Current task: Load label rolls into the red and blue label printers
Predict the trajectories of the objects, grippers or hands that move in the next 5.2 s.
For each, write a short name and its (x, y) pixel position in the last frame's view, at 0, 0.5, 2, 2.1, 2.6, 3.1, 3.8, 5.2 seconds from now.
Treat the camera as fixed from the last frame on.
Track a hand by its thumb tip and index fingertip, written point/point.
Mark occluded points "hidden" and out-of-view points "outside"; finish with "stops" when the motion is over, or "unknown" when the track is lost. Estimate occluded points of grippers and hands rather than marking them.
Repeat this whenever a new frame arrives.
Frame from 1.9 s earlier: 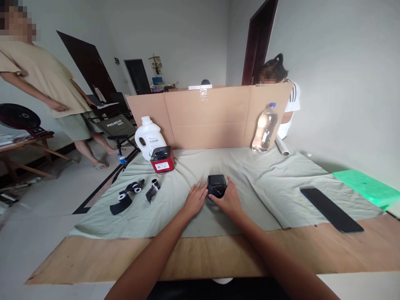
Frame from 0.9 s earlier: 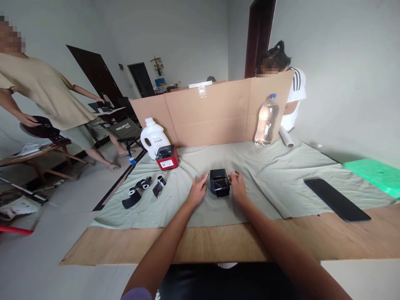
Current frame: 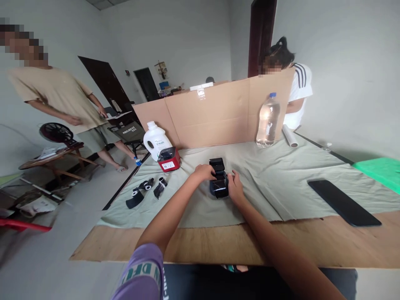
black label roll with curled tail: (220, 176) (219, 175) (178, 187) stops
small black label roll: (161, 187) (161, 187) (159, 182) (159, 180) (203, 173) (210, 176) (215, 178) hidden
left hand: (215, 180)/(216, 177) (214, 176)/(216, 171) (163, 178)/(161, 174) (159, 171)/(158, 170) (204, 170)/(200, 164) (214, 182)/(208, 168) (214, 186)/(218, 182) (220, 199)/(215, 178)
right hand: (229, 173)/(231, 170) (231, 173)/(231, 170) (230, 174)/(230, 171) (228, 175)/(228, 171) (209, 168)/(211, 171) (216, 172)/(209, 168) (219, 171)/(218, 168) (226, 175)/(223, 177)

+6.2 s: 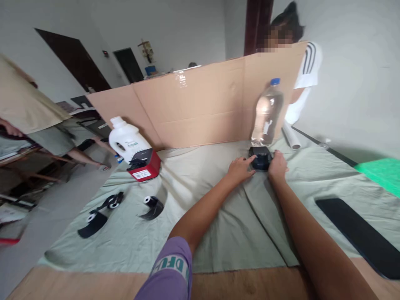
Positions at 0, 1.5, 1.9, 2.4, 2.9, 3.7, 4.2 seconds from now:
red label printer: (144, 166) (194, 179) (196, 189) stops
left hand: (255, 172)/(255, 156) (182, 189)/(178, 172) (184, 203)/(180, 184) (175, 199)/(179, 186) (175, 195)/(181, 191) stops
right hand: (279, 151)/(271, 150) (191, 194)/(211, 166) (196, 204)/(210, 178) (197, 205)/(208, 182) (197, 205)/(206, 183) (200, 203)/(206, 180) (198, 176)/(194, 177)

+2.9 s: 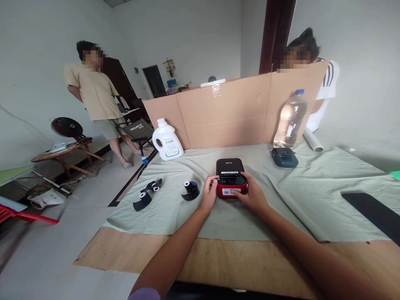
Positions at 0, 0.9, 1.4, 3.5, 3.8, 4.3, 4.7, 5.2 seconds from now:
black label roll with curled tail: (190, 190) (190, 190) (190, 190) (183, 183) (199, 174) (222, 174) (227, 177) (229, 178)
right hand: (233, 190)/(240, 173) (236, 187)/(241, 170) (231, 168)/(226, 170) (182, 184)/(182, 181) (199, 167)/(202, 164) (226, 170)/(221, 167) (228, 169)/(224, 168) (230, 172)/(227, 167)

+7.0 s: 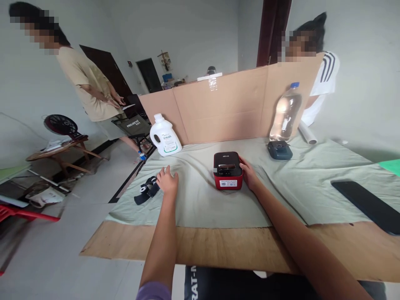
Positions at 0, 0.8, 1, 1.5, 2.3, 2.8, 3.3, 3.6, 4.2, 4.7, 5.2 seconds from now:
blue label printer: (280, 151) (280, 151) (280, 151) (280, 151) (280, 151) (279, 148) (246, 158) (219, 168) (226, 171) stops
red label printer: hidden (227, 170) (229, 171) (183, 152) (173, 156) stops
white label roll with dark strip: hidden (169, 172) (168, 180) stops
left hand: (175, 172)/(171, 165) (176, 173)/(173, 168) (209, 171)/(209, 164) (174, 154)/(176, 149) (186, 165)/(189, 162) (232, 202)/(233, 189) (229, 196)/(227, 181) (212, 170)/(214, 163) (220, 174)/(221, 171) stops

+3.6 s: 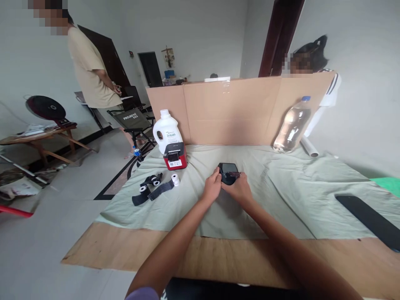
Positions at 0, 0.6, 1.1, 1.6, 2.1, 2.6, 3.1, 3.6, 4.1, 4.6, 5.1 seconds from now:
blue label printer: (229, 173) (235, 177) (236, 179) (237, 179) (238, 177) (240, 174) (242, 175) (241, 173) (241, 174) (262, 168) (262, 168)
small black label roll: hidden hidden hidden hidden hidden (235, 174) (238, 171) (194, 185) (197, 184) stops
white label roll with dark strip: (173, 182) (173, 182) (173, 182) (173, 182) (173, 182) (173, 182) (173, 182) (173, 182) (179, 170) (216, 170) (229, 170)
left hand: (220, 174)/(221, 167) (227, 179)/(227, 175) (228, 179)/(228, 178) (227, 179)/(227, 178) (225, 171)/(228, 166) (234, 172)/(235, 172) (234, 173)/(236, 168) (193, 183)/(193, 178) (188, 172)/(184, 167) (214, 174)/(205, 157) (233, 177)/(218, 161)
right hand: (221, 181)/(234, 175) (227, 184)/(242, 176) (226, 184)/(241, 178) (226, 185)/(240, 178) (227, 186)/(239, 178) (227, 187)/(239, 179) (228, 187)/(240, 176) (227, 186)/(241, 176) (228, 186)/(241, 176) (223, 170)/(218, 169) (231, 173)/(227, 169)

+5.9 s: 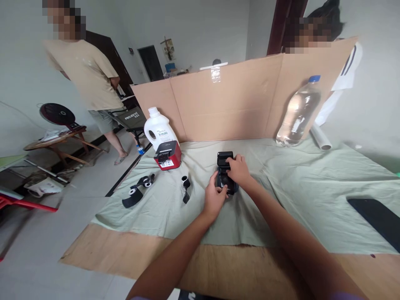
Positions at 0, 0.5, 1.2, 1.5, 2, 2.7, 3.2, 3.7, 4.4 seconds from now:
blue label printer: (226, 175) (226, 180) (229, 179) (268, 158) (295, 157) (290, 156) stops
red label printer: (168, 156) (168, 156) (168, 156) (168, 156) (168, 156) (168, 155) (177, 152) (229, 169) (228, 175)
white label roll with dark strip: (225, 178) (222, 185) hidden hidden hidden hidden hidden hidden hidden
left hand: (228, 184)/(218, 172) (229, 186)/(220, 172) (228, 194)/(220, 173) (262, 173)/(253, 153) (293, 169)/(281, 152) (152, 156)/(153, 153) (163, 153)/(165, 151) (215, 179)/(213, 164) (212, 185)/(216, 176)
right hand: (229, 169)/(227, 160) (232, 170)/(227, 167) (234, 167)/(234, 164) (276, 146)/(265, 153) (313, 147)/(297, 148) (196, 156)/(195, 148) unknown

